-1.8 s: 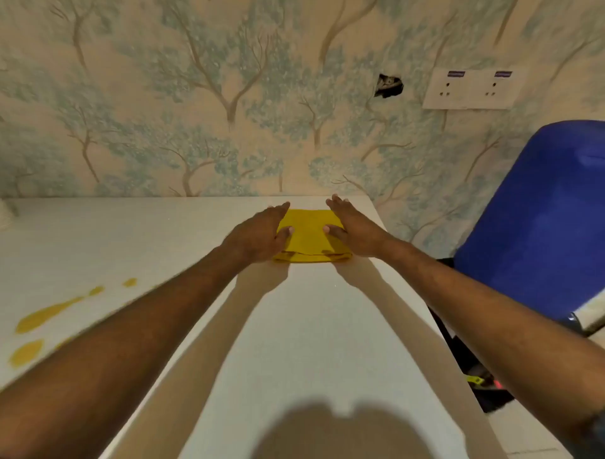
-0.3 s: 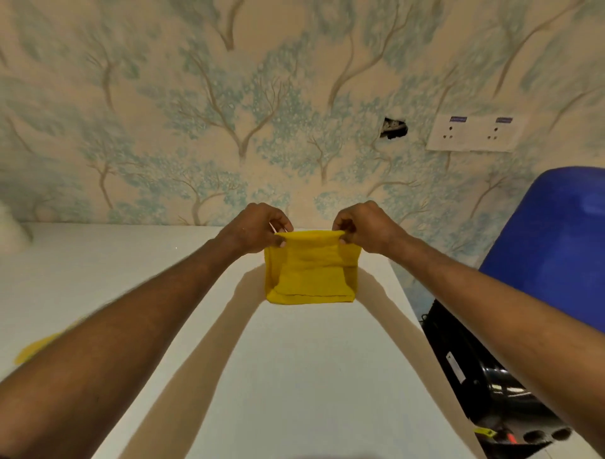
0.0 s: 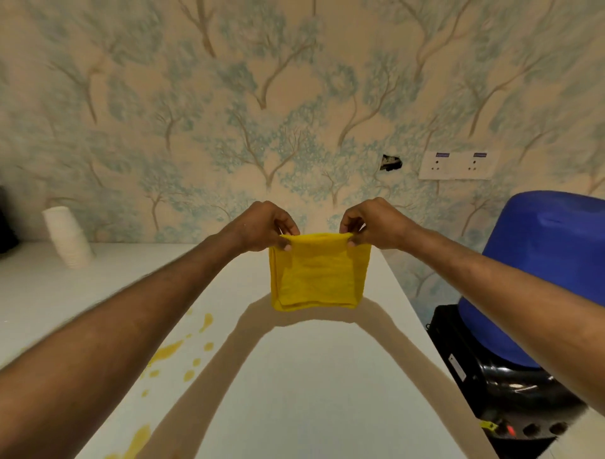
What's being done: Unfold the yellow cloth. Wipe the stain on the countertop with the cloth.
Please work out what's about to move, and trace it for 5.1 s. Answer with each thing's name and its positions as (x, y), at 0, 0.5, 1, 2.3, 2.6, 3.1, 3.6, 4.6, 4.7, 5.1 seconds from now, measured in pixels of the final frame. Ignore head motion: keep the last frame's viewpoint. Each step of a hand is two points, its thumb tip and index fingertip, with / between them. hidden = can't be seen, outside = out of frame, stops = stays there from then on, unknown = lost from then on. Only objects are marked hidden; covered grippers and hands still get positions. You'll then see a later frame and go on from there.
yellow cloth: (319, 272) (142, 420) outside (11, 394) (147, 384) outside (181, 411) (120, 295) (171, 290) (239, 326)
left hand: (288, 250)/(292, 237) (52, 374)/(92, 332) outside outside outside outside outside outside outside outside
right hand: (351, 248)/(346, 235) (218, 346)/(207, 324) outside/(55, 448) outside/(12, 372) (123, 389)/(150, 354) outside (139, 404)/(190, 371) (87, 302)/(118, 283) (145, 294)/(177, 279) (195, 318)/(232, 306)

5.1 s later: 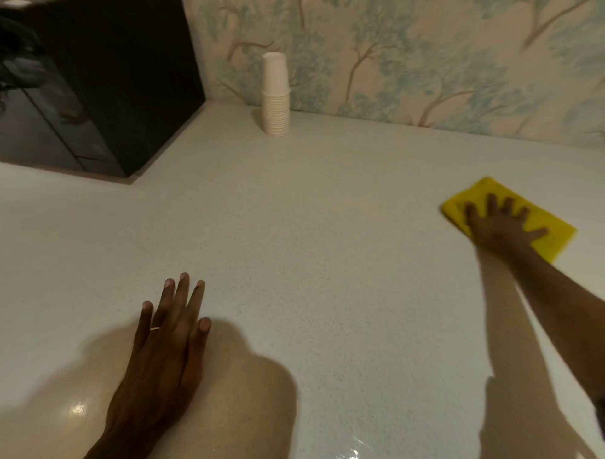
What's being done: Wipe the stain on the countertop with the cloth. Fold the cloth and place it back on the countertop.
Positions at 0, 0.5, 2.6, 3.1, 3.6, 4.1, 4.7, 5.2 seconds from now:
yellow cloth: (508, 221) (309, 324) (432, 338) (435, 341) (434, 345) (526, 328) outside outside
left hand: (202, 322)/(201, 281) (197, 324)/(194, 283) (204, 317)/(181, 281) (414, 280)/(409, 255) (412, 291)/(413, 281) (527, 266)/(549, 227) outside outside
right hand: (457, 206)/(482, 198) (262, 347)/(274, 294) (402, 334)/(408, 285) (469, 292)/(454, 238) (494, 300)/(470, 286) outside outside outside

